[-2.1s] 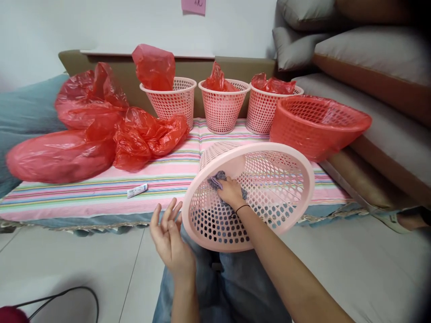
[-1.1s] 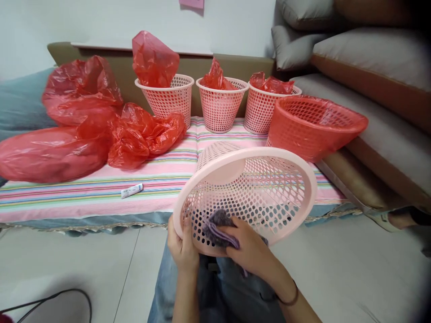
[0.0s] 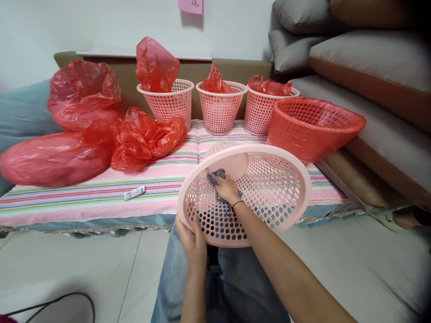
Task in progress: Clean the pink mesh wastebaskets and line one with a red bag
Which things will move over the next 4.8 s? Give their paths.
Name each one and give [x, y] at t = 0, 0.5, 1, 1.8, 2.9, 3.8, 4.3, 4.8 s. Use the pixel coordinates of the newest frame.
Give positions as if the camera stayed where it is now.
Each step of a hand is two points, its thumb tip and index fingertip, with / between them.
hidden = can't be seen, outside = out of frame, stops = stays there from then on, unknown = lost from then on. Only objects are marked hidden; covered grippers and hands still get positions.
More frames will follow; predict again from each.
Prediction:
gray and purple cleaning cloth: [219, 180] [218, 234] [222, 182] [215, 197] [218, 185] [219, 214] [230, 217] [218, 186]
left hand: [196, 213]/[184, 204] [195, 212]/[187, 205] [198, 217]/[187, 201] [190, 218]/[180, 211] [188, 220]/[182, 210] [195, 219]/[180, 215] [193, 221]/[183, 216] [183, 229]/[184, 218]
right hand: [216, 184]/[215, 177] [225, 251]/[207, 230] [224, 189]/[218, 179] [216, 204]/[211, 198] [217, 190]/[212, 182] [222, 223]/[211, 213] [235, 230]/[219, 211] [218, 192]/[213, 187]

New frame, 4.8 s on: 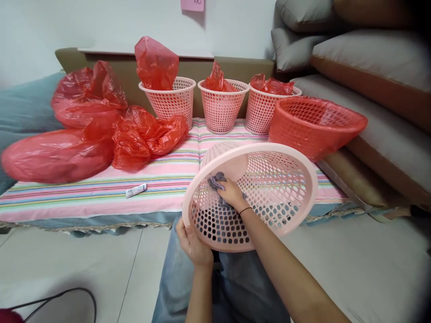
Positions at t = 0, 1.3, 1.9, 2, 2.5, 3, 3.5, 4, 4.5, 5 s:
pink mesh wastebasket: [247, 194] [244, 189] [245, 195] [244, 193] [244, 192] [243, 193] [242, 192] [243, 197] [246, 196] [237, 200]
gray and purple cleaning cloth: [220, 184] [216, 234] [215, 182] [216, 182] [219, 182] [220, 200] [223, 239] [216, 183] [222, 244] [222, 180]
left hand: [186, 225]/[187, 215] [183, 223]/[184, 216] [185, 219]/[185, 204] [186, 216]/[185, 202] [192, 217]/[184, 205] [186, 217]/[183, 206] [180, 215]/[181, 204] [185, 217]/[184, 204] [188, 214]/[186, 203] [177, 219]/[173, 204]
right hand: [220, 190]/[215, 185] [225, 246]/[208, 233] [217, 188]/[210, 183] [216, 188]/[210, 182] [216, 184]/[213, 179] [222, 208]/[215, 202] [234, 258]/[214, 244] [217, 187]/[210, 181] [234, 258]/[215, 249] [223, 187]/[217, 179]

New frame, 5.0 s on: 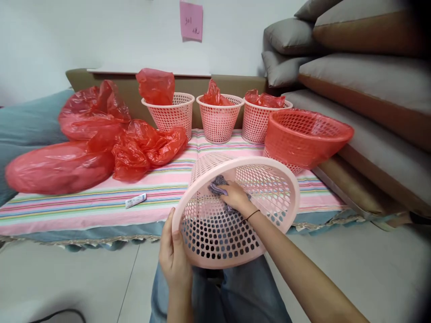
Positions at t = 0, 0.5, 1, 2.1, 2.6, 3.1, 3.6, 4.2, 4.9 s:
pink mesh wastebasket: [234, 208] [244, 202] hidden [249, 201] [248, 206] [247, 204] [252, 206] [248, 203] [245, 207]
gray and purple cleaning cloth: [221, 188] [219, 190] [223, 253] [221, 189] [227, 238] [228, 193] [226, 194] [240, 261] [220, 192]
left hand: [176, 228]/[173, 212] [195, 225]/[189, 215] unknown
right hand: [222, 195]/[216, 188] [218, 195]/[216, 190] [234, 270]/[214, 254] [220, 193]/[218, 187] [235, 254]/[218, 240] [231, 200]/[221, 191] [226, 199]/[221, 193] [255, 276]/[228, 256] [220, 197]/[216, 192]

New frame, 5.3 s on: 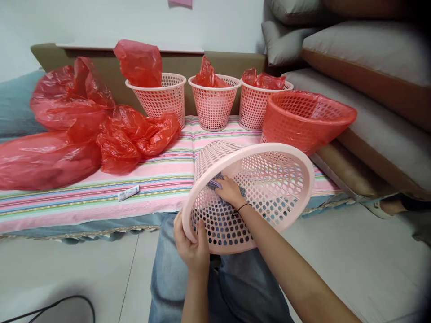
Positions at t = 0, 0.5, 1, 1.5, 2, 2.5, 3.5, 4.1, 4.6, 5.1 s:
gray and purple cleaning cloth: [218, 184] [221, 218] [222, 203] [216, 189] [228, 239] [217, 184] [211, 238] [219, 181] [220, 204] [232, 236]
left hand: [198, 219]/[185, 210] [193, 219]/[182, 213] [189, 218]/[180, 210] [189, 219]/[179, 210] [186, 217]/[176, 211] [187, 220]/[177, 212] [174, 224]/[174, 214] [181, 222]/[182, 213] [181, 221]/[180, 212] unknown
right hand: [217, 188]/[213, 182] [226, 230]/[214, 218] [228, 213]/[213, 203] [217, 197]/[213, 194] [238, 252]/[218, 238] [216, 188]/[213, 184] [220, 252]/[201, 237] [222, 185]/[215, 180] [225, 213]/[213, 205] [239, 245]/[219, 233]

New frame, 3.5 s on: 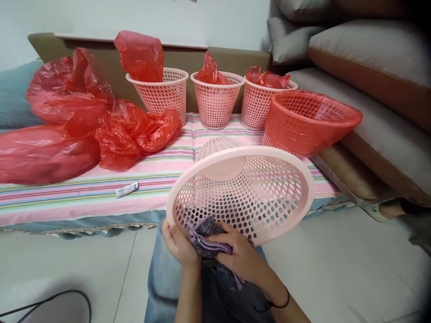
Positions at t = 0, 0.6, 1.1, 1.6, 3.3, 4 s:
gray and purple cleaning cloth: [209, 239] [219, 180] [219, 204] [231, 238] [230, 197] [217, 200]
right hand: [219, 254]/[200, 237] [221, 185]/[215, 179] [224, 214]/[212, 205] [238, 247]/[218, 235] [231, 204]/[219, 191] [220, 208]/[212, 201]

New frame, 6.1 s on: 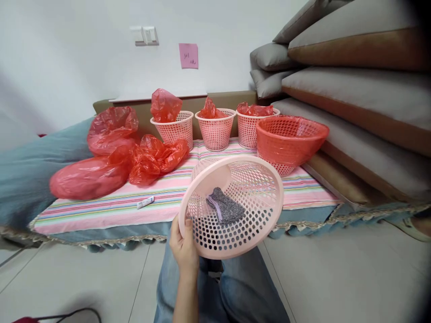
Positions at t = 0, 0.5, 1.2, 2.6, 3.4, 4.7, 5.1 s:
pink mesh wastebasket: [230, 205] [234, 208] [235, 210] [217, 154] [213, 157] stops
gray and purple cleaning cloth: [225, 206] [225, 206] [218, 210] [214, 168] [207, 171] [204, 166] [205, 165]
left hand: [189, 218]/[187, 211] [194, 219]/[191, 208] [194, 222]/[191, 210] [193, 148]/[193, 148] [189, 156]/[189, 154] [185, 163]/[192, 159] [193, 161]/[193, 161]

